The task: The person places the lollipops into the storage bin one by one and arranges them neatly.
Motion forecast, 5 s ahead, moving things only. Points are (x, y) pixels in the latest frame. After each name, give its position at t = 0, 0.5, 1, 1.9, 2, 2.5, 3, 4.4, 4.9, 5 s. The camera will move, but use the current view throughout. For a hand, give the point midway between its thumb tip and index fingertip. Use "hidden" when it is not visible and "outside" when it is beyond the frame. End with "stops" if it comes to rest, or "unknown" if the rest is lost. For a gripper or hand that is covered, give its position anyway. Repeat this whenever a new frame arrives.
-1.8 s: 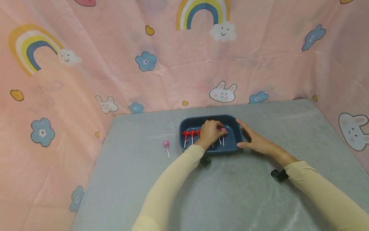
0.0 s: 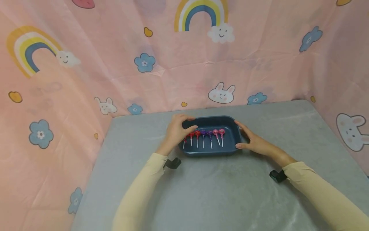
pink lollipop with white stick: (166, 149) (166, 149) (166, 149) (166, 148) (166, 147) (168, 139) (175, 131) (211, 121) (223, 123) (225, 124)
left hand: (201, 123) (178, 131) (173, 141) (173, 143) (173, 142) (175, 135) (182, 126) (219, 116) (231, 118) (232, 119)

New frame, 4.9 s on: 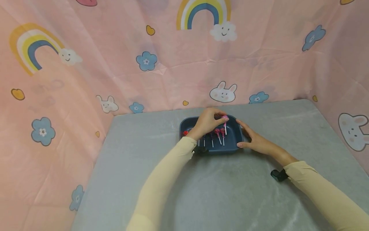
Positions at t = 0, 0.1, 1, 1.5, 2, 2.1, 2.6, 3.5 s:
pink lollipop with white stick: (225, 122) (227, 123) (230, 126) (231, 129) (231, 130) (231, 130) (231, 132) (230, 133)
left hand: (233, 117) (234, 118) (237, 121) (238, 124) (238, 125) (238, 125) (237, 128) (236, 128)

